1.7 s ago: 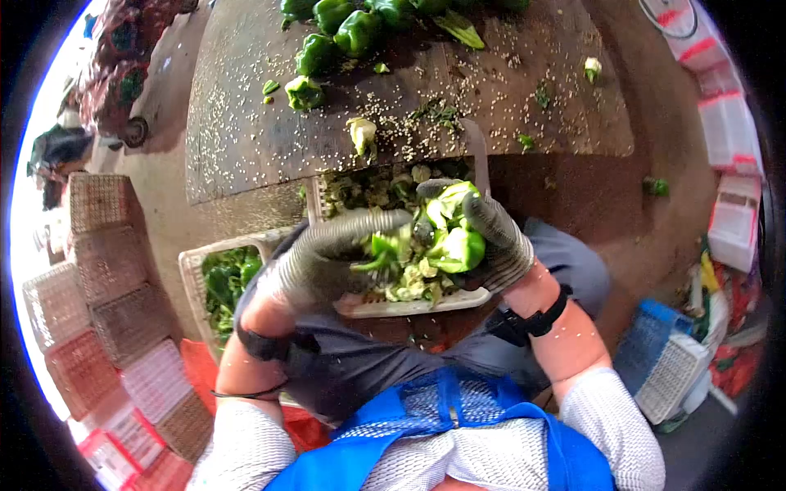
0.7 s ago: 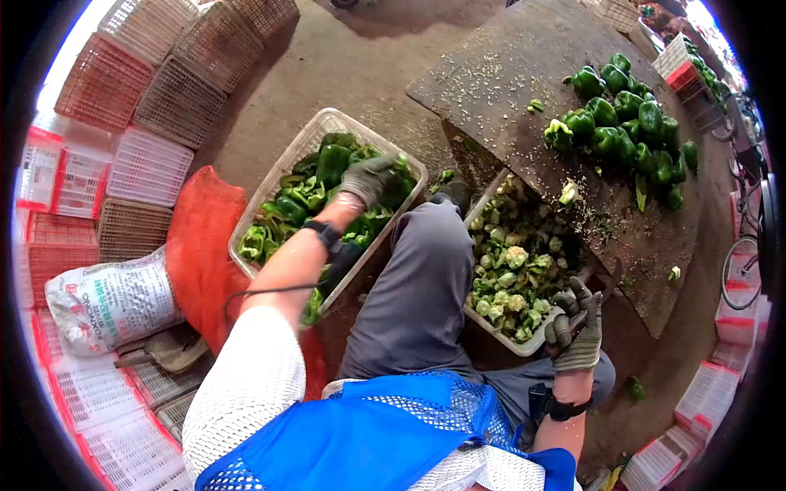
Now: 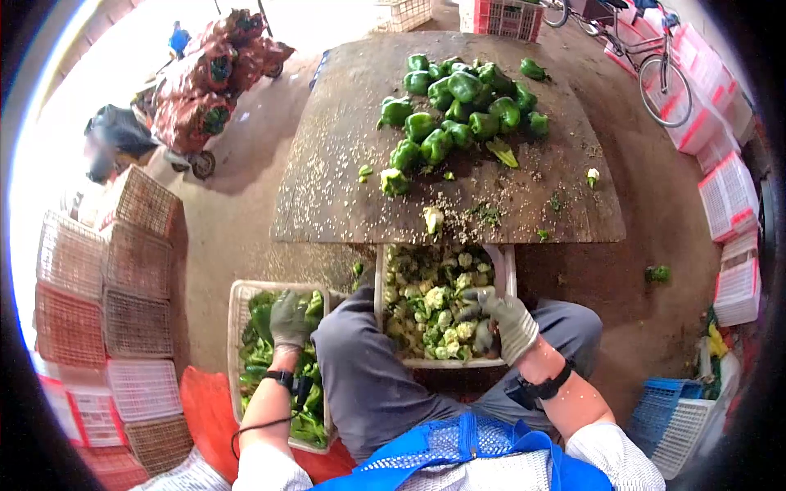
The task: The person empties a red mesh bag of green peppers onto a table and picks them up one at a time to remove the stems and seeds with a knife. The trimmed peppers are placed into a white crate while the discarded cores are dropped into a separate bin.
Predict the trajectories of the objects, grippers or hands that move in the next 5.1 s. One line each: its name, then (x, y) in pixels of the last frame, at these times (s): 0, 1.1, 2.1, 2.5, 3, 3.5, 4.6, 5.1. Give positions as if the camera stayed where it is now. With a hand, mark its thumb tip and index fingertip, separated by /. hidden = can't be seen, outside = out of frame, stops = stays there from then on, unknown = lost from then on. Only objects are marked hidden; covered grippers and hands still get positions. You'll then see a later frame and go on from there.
curved knife: (501, 280) (502, 269) (481, 259) (430, 245) (447, 254) (501, 228) (513, 261) hidden
green bell pepper: (395, 112) (393, 113) (470, 246) (419, 214) (390, 196) (463, 237) (486, 294) (513, 278)
green pepper piece: hidden hidden hidden hidden hidden hidden (458, 295) (268, 261)
left hand: (306, 305)/(296, 290) (403, 124)/(390, 106) (481, 267)/(457, 217) (395, 202)/(391, 189) (360, 181)/(390, 181) (478, 277)/(472, 230) (459, 327)/(472, 311) (295, 275)/(284, 261)
right hand: (485, 290)/(470, 294) (492, 288)/(489, 266) (468, 287)/(467, 273) (427, 256)/(426, 252) (441, 271)/(442, 270) (472, 258)/(482, 222) (499, 298)/(486, 275) (532, 263)/(510, 244)

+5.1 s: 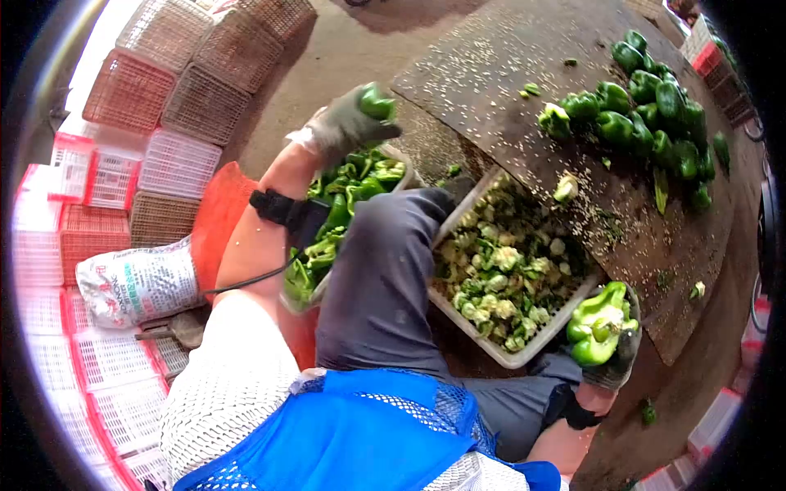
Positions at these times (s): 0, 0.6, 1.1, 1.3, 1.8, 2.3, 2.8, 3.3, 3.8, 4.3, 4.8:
curved knife: hidden hidden (597, 274) (581, 302) (566, 287) (567, 282) (569, 277) (564, 285) (563, 296) (623, 278) (600, 271)
green bell pepper: (599, 324) (551, 271) (552, 279) (571, 282) (569, 262) (580, 246) (563, 269) (559, 275) (560, 281) (581, 284) (587, 285)
green pepper piece: (377, 103) (375, 163) hidden hidden hidden hidden hidden hidden hidden hidden hidden
left hand: (397, 136)/(394, 114) (386, 162)/(368, 150) (534, 235)/(532, 236) (569, 277)/(558, 276) (578, 278)/(575, 269) (589, 254)/(586, 247) (578, 278)/(563, 287) (567, 250)/(538, 279) (564, 298)/(561, 302) (506, 309)/(549, 296) (552, 330)/(609, 266)
right hand: (626, 331)/(619, 287) (581, 269)/(569, 239) (554, 283)/(576, 252) (548, 299)/(590, 262) (543, 295)/(591, 258) (572, 270)/(607, 238) (539, 287)/(586, 253) (526, 294)/(580, 257) (537, 295)/(582, 260) (569, 296)/(576, 269) (593, 305)/(582, 276)

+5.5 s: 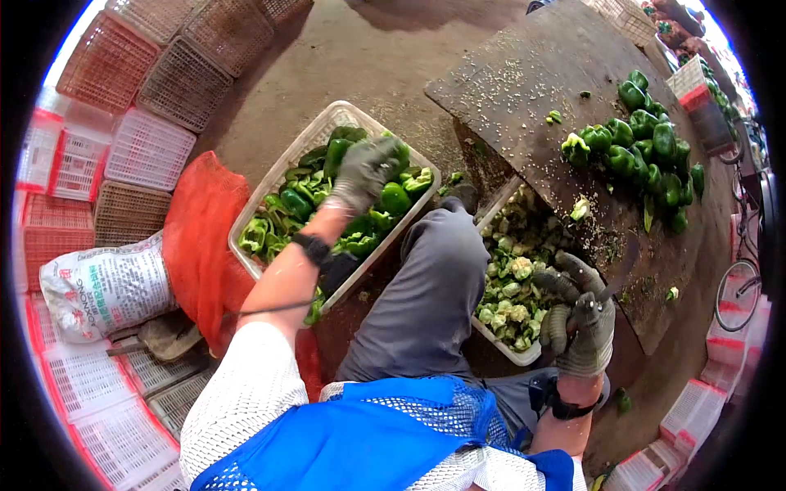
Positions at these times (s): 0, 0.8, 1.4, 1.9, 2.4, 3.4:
curved knife: (618, 273) (645, 257) (635, 305) (627, 303) (614, 294) (619, 270)
green bell pepper: (620, 161) (620, 161) (623, 161) (613, 213) (613, 264) (602, 250)
left hand: (401, 178)/(403, 151) (396, 213)/(400, 183) (633, 189)/(639, 166) (650, 232)/(636, 201) (644, 298)/(652, 241) (629, 286)/(625, 260)
right hand: (592, 289)/(567, 260) (617, 262)/(605, 247) (625, 309)/(620, 297) (616, 310)/(619, 294) (604, 293)/(607, 282) (599, 270)/(628, 250)

